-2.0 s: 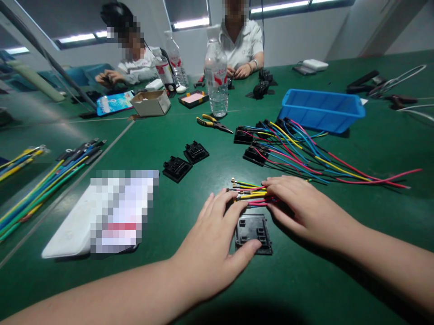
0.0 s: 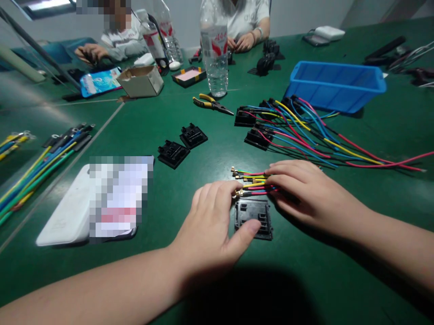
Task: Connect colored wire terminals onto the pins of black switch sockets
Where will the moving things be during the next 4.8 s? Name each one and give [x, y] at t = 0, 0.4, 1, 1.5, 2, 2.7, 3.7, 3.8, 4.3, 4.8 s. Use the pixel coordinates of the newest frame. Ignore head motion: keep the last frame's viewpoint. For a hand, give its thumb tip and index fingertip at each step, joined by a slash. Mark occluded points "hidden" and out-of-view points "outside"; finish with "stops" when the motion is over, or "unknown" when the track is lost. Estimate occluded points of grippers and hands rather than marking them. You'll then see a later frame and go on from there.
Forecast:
yellow wire with terminal: [273, 184] [273, 185] [272, 181] [275, 188] [274, 197] [276, 208] [278, 210] [278, 210] hidden hidden
left hand: [253, 220]/[243, 189] [247, 216]/[241, 187] [245, 222]/[245, 186] [232, 202]/[235, 184] [236, 203]/[242, 188] [253, 230]/[256, 199] [249, 221]/[257, 215] [248, 221]/[256, 216] [254, 224]/[263, 218] [257, 226]/[264, 219]
right hand: [275, 195]/[264, 185] [275, 194]/[262, 182] [282, 186]/[272, 182] [283, 195]/[272, 187] [282, 204]/[270, 196] [281, 214]/[276, 213] [282, 216]/[282, 214] [282, 216]/[282, 216] [282, 219]/[272, 216] [282, 222]/[273, 219]

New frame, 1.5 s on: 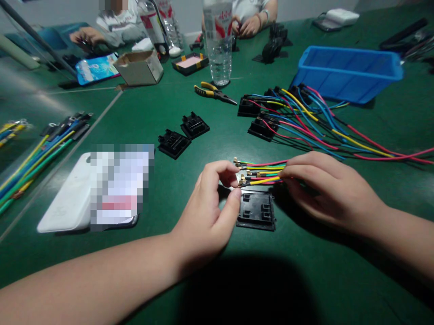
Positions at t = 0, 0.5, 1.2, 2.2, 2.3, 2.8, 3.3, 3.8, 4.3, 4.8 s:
yellow wire with terminal: [279, 179] [279, 188] [280, 199] [282, 201] [283, 201] hidden hidden hidden hidden [296, 207]
left hand: [235, 192]/[239, 173] [239, 193]/[246, 178] [256, 220]/[260, 189] [252, 211]/[260, 205] [251, 211]/[260, 207] [258, 215]/[267, 208] [260, 216]/[267, 210] [261, 216]/[261, 214] [259, 218]/[271, 206] [263, 220]/[269, 210]
right hand: [288, 186]/[277, 177] [286, 195]/[275, 187] [286, 205]/[281, 204] [286, 207]/[286, 205] [286, 207]/[286, 207] [287, 210]/[276, 206] [286, 213]/[278, 209] [288, 212]/[277, 209] [292, 212]/[276, 209] [292, 202]/[280, 197]

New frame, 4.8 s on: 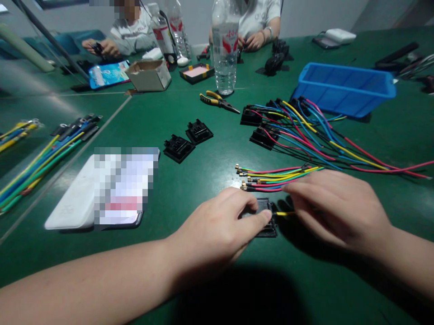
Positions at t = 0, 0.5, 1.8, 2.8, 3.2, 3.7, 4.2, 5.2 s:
yellow wire with terminal: [293, 214] [298, 212] [295, 211] [301, 209] [301, 209] [290, 210] [280, 211] hidden
red wire with terminal: hidden hidden [283, 187] [285, 186] [286, 190] [277, 205] [278, 207] [274, 212]
left hand: [261, 225]/[268, 216] [266, 226]/[265, 216] [259, 224]/[269, 213] [238, 196]/[241, 180] [238, 195]/[245, 192] [248, 205]/[257, 205] [251, 208]/[258, 210] [251, 212]/[258, 212]
right hand: [289, 209]/[279, 204] [283, 183]/[274, 167] [291, 192]/[283, 184] [293, 195]/[284, 188] [293, 200]/[281, 194] [290, 210]/[277, 206] [291, 213]/[278, 207] [291, 217]/[274, 212]

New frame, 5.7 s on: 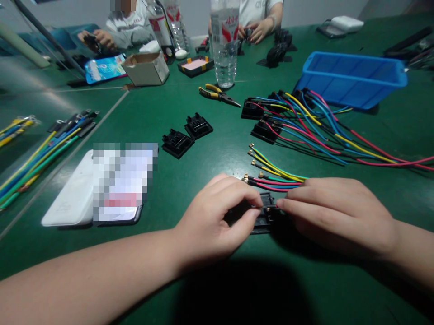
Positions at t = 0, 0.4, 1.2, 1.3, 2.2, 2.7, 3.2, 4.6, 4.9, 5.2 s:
black switch socket: [258, 213] [258, 213] [255, 212] [250, 210] [247, 208] [247, 209] [248, 208] [249, 204] stops
yellow wire with terminal: hidden hidden [280, 206] [279, 206] [286, 197] [285, 196] stops
left hand: [253, 209]/[261, 212] [254, 209]/[261, 209] [258, 214]/[262, 204] [251, 210]/[258, 198] [253, 213]/[256, 197] [253, 212]/[257, 197] [255, 212]/[257, 198] [239, 208]/[252, 219] stops

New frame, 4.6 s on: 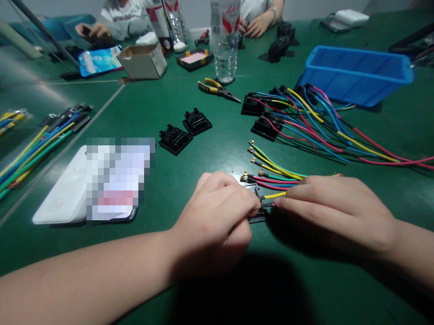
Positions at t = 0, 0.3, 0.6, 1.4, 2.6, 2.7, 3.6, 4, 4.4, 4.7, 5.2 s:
black switch socket: [248, 203] [249, 203] [249, 204] [249, 204] [250, 204] [251, 204] [254, 213] [255, 215] [254, 215] [254, 215] [256, 212]
yellow wire with terminal: [283, 194] [283, 194] [282, 194] [282, 194] [281, 194] [281, 194] [286, 202] [287, 205] hidden hidden hidden
red wire with terminal: [273, 204] [272, 204] [271, 205] [271, 205] [271, 205] [271, 205] [269, 216] [269, 218] [267, 218] [267, 218] [290, 212]
left hand: [238, 207]/[251, 219] [237, 207]/[251, 221] [237, 207]/[251, 221] [238, 209]/[255, 218] [242, 210]/[254, 219] [244, 212]/[255, 220] [264, 222]/[261, 203] [264, 224]/[262, 207] [265, 224]/[261, 208] [262, 221]/[262, 207] [265, 222]/[263, 204]
right hand: [298, 206]/[277, 207] [294, 207]/[275, 208] [293, 205]/[275, 208] [291, 207]/[276, 209] [285, 211]/[276, 210] [286, 211]/[275, 210] [289, 228]/[271, 222] [292, 232]/[270, 226] [291, 234]/[267, 225] [290, 236]/[267, 228] [284, 217]/[266, 206]

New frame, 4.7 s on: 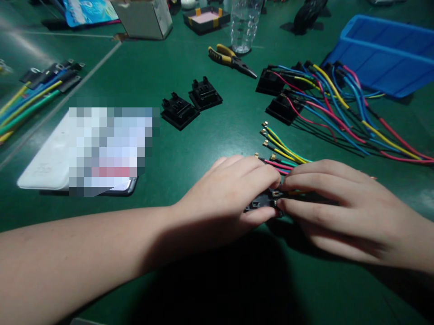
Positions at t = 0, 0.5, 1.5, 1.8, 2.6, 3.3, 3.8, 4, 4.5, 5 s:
black switch socket: [263, 200] [266, 196] [262, 196] [263, 197] [279, 216] [279, 217] [279, 218] [279, 217] [277, 212] [268, 185]
yellow wire with terminal: hidden hidden [292, 191] [292, 192] [337, 223] [338, 222] [338, 222] [337, 222] [328, 212] [315, 177]
red wire with terminal: [277, 203] [305, 200] hidden hidden [341, 238] [344, 239] [344, 238] [343, 238] [333, 226] [312, 189]
green-yellow wire with terminal: [296, 155] [296, 155] [296, 155] [296, 155] [296, 156] [296, 158] [300, 154] [300, 154] [316, 148] [323, 163]
bunch of short colored wires: [291, 164] [291, 164] [291, 164] [291, 164] [294, 165] [296, 163] [299, 163] stops
left hand: [271, 206]/[273, 192] [276, 207]/[275, 189] [273, 211]/[271, 190] [273, 210]/[270, 191] [283, 238]/[293, 215] [287, 240]/[292, 214] [286, 240]/[292, 214] [287, 243]/[291, 214] [283, 231]/[287, 207] [270, 194]/[272, 179]
right hand: [302, 223]/[277, 213] [295, 204]/[278, 191] [296, 212]/[277, 201] [294, 213]/[276, 202] [295, 171]/[293, 159] [307, 163]/[297, 165] [308, 159]/[301, 159] [308, 160]/[302, 159] [327, 162]/[319, 155] [334, 173]/[325, 165]

